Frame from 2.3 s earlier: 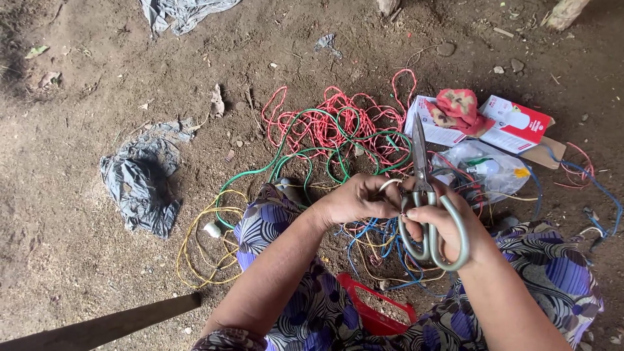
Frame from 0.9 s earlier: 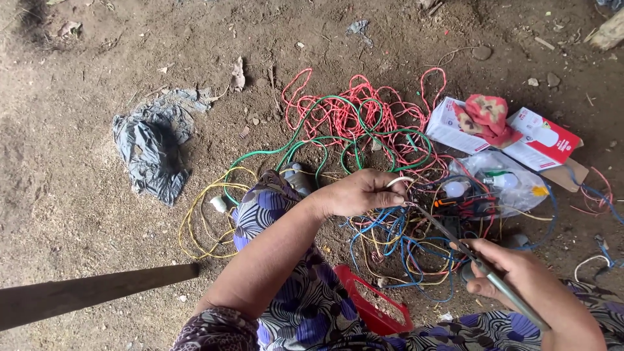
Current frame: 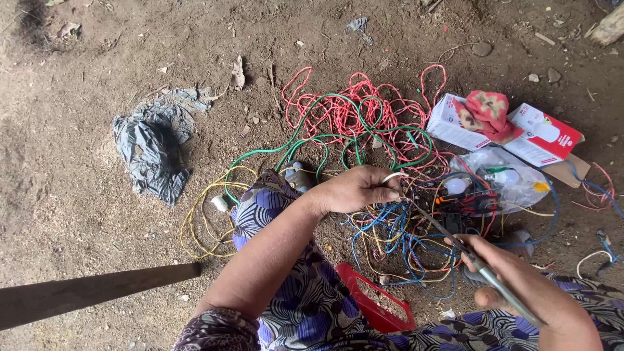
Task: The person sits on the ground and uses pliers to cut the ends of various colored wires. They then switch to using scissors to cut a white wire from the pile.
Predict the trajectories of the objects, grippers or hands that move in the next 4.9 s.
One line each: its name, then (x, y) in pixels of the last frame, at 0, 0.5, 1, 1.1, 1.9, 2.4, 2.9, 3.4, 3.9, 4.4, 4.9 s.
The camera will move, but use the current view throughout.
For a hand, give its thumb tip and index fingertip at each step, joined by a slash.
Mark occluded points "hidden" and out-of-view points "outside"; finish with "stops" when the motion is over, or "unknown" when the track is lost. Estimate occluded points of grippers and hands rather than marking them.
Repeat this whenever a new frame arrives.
large scissors with grey-green handles: (472, 257) (464, 263) (457, 263) (452, 261) (441, 258) (433, 262) (436, 256) (460, 223) (452, 200) (424, 202) (429, 197)
short white wire: (394, 176) (392, 185) (388, 190) (386, 188) (387, 183) (380, 178) (385, 171) (370, 163) (385, 181) (387, 191) (392, 197)
left hand: (397, 198)/(398, 199) (393, 207)/(387, 207) (386, 213)/(381, 213) (385, 211)/(381, 211) (387, 198)/(375, 197) (382, 196)/(378, 199) (388, 192)/(388, 192) (381, 181)/(383, 182) (396, 202)/(391, 210) (392, 218)/(394, 216) (398, 210)/(399, 210)
right hand: (474, 291)/(470, 238) (463, 295)/(459, 239) (465, 277)/(450, 251) (456, 268)/(443, 252) (420, 272)/(435, 236) (415, 267)/(422, 254) (416, 263)/(414, 243) (420, 258)/(434, 216) (415, 215)/(435, 182) (403, 223)/(408, 195) (412, 209)/(407, 188)

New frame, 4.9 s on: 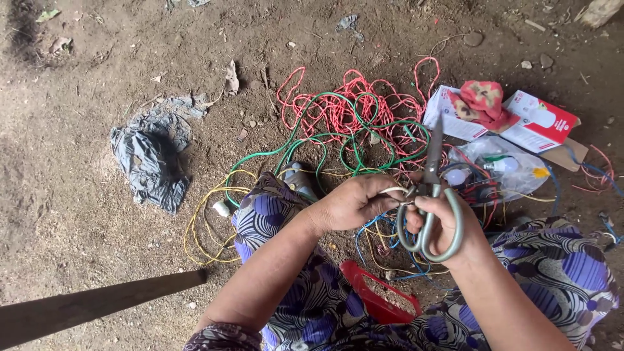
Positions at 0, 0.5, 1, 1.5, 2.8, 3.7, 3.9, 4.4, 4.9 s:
large scissors with grey-green handles: (430, 187) (447, 175) (449, 171) (439, 199) (431, 194) (413, 207) (406, 226) (419, 229) (421, 232)
short white wire: (393, 189) (402, 175) (391, 172) (388, 173) (396, 191) (365, 142) (368, 148) (374, 152) (378, 157)
left hand: (400, 202)/(401, 202) (406, 189)/(400, 187) (403, 186)/(400, 197) (400, 189)/(401, 206) (401, 218)/(401, 225) (375, 160)/(381, 166) (378, 169)/(384, 174) (381, 174)/(383, 180) (381, 182)/(385, 182)
right hand: (414, 200)/(408, 179) (423, 192)/(434, 166) (422, 193)/(436, 157) (418, 198)/(440, 163) (417, 215)/(413, 183) (437, 201)/(408, 198) (436, 241)/(380, 225) (458, 228)/(390, 237) (448, 234)/(392, 243)

